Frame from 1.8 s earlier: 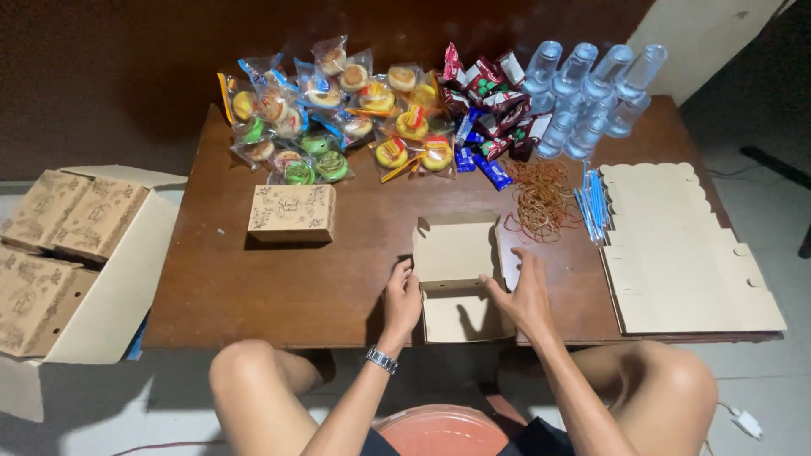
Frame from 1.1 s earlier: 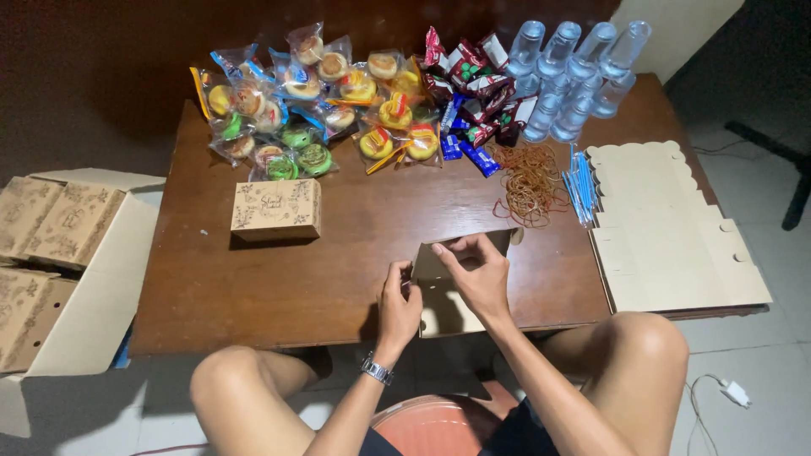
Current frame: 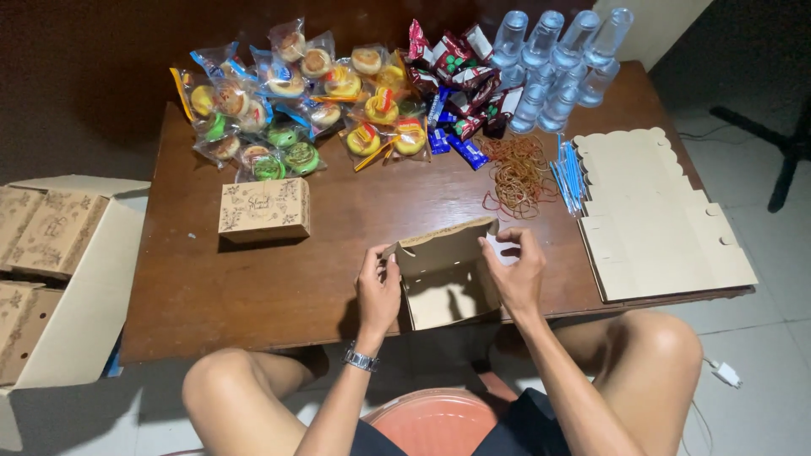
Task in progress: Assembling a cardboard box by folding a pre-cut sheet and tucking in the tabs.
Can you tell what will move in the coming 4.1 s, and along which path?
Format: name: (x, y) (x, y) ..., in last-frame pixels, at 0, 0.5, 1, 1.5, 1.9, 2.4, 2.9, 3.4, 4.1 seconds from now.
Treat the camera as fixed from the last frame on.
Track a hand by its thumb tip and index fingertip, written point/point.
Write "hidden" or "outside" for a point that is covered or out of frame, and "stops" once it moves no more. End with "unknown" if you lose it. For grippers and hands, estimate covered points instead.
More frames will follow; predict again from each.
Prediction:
left hand: (390, 261)/(392, 249) (392, 261)/(395, 250) (389, 262)/(393, 252) (393, 258)/(397, 245) (387, 256)/(392, 245) (392, 260)/(394, 247) (401, 265)/(401, 256) (404, 263)/(406, 253) (405, 264)/(408, 255)
right hand: (481, 241)/(502, 238) (489, 230)/(499, 226) (495, 230)/(510, 221) (497, 232)/(504, 202) (502, 234)/(503, 224) (505, 226)/(515, 225) (413, 259)/(417, 247) (420, 264)/(421, 250) (416, 264)/(432, 238)

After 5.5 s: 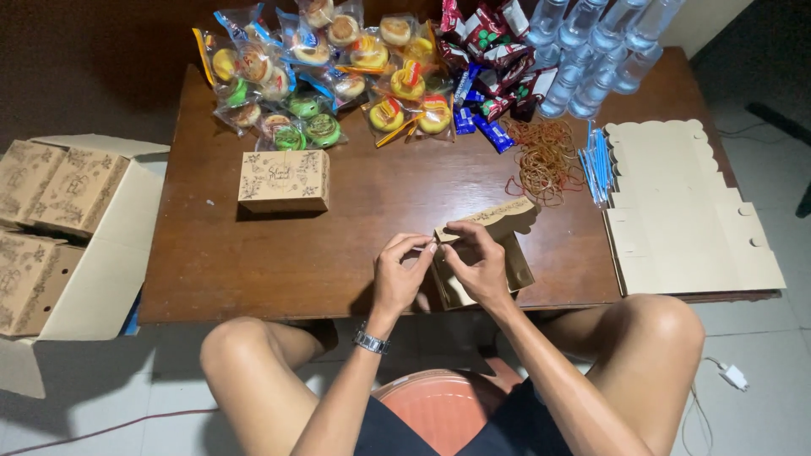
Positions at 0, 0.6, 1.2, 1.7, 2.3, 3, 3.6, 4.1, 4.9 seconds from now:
brown cardboard snack box: (484, 255) (485, 254) (485, 253) (486, 254) (483, 251) (483, 251) (485, 251) (457, 248) (439, 253)
left hand: (431, 246)/(432, 238) (431, 247)/(433, 239) (432, 248)/(436, 238) (431, 247)/(433, 239) (436, 248)/(430, 225) (435, 248)/(430, 223) (439, 251)/(430, 228) (407, 232)/(403, 221) (480, 266)/(485, 256)
right hand: (445, 246)/(450, 223) (441, 247)/(448, 225) (447, 244)/(452, 229) (443, 245)/(453, 225) (450, 242)/(456, 215) (443, 245)/(452, 239) (441, 243)/(432, 242) (508, 222)/(512, 215) (495, 233)/(493, 220)

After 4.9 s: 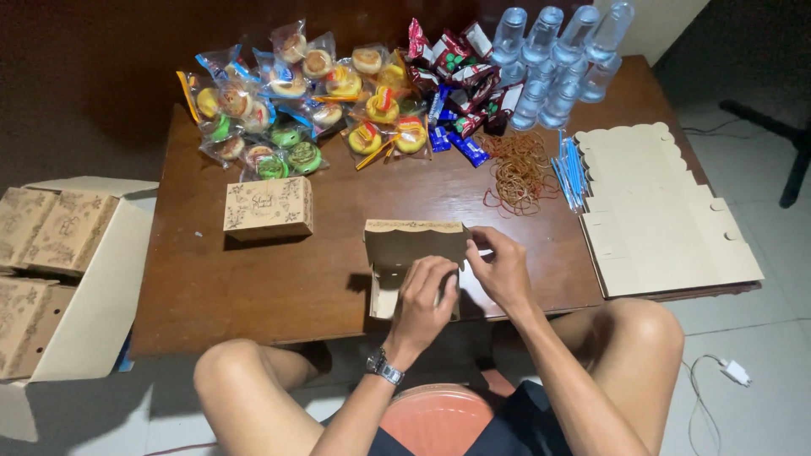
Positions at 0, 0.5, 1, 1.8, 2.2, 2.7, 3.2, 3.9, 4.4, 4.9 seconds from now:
brown cardboard snack box: (416, 267) (399, 269) (393, 276) stops
left hand: (453, 277)/(458, 267) (449, 257)/(440, 255) (430, 259)/(421, 275) (425, 261)/(425, 254) (433, 262)/(433, 260) (432, 263)/(430, 262) (434, 264)/(433, 260) (429, 263)/(431, 255) stops
right hand: (470, 244)/(467, 232) (454, 262)/(444, 246) (441, 262)/(439, 249) (448, 252)/(443, 250) (439, 260)/(440, 253) (441, 257)/(442, 253) (443, 257)/(441, 254) (443, 263)/(440, 249) (439, 264)/(435, 254) (438, 262)/(434, 254)

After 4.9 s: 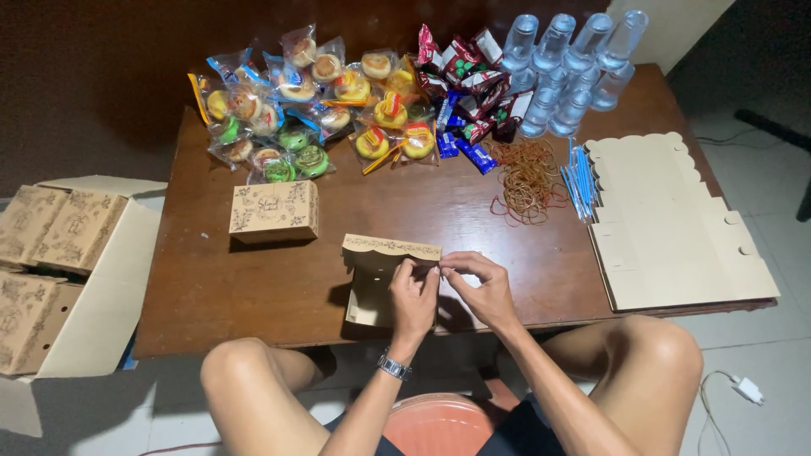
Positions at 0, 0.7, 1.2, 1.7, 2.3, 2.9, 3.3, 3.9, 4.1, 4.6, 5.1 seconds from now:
brown cardboard snack box: (392, 280) (395, 274) (409, 269) (417, 265) (412, 253) (416, 260) (417, 262) (423, 261) stops
left hand: (433, 273)/(430, 264) (431, 280)/(430, 256) (411, 331)/(410, 316) (420, 331)/(431, 312) (403, 280)/(395, 250) (409, 289)/(399, 263) (409, 287)/(389, 263) (432, 292)/(417, 262) (430, 292)/(417, 262) (422, 283)/(405, 260) (415, 280)/(395, 260)
right hand: (444, 271)/(440, 263) (445, 262)/(450, 261) (463, 245)/(465, 248) (458, 241)/(465, 236) (438, 275)/(435, 240) (435, 282)/(437, 251) (439, 280)/(451, 254) (439, 300)/(435, 266) (436, 293)/(430, 264) (438, 283)/(440, 265) (447, 281)/(453, 260)

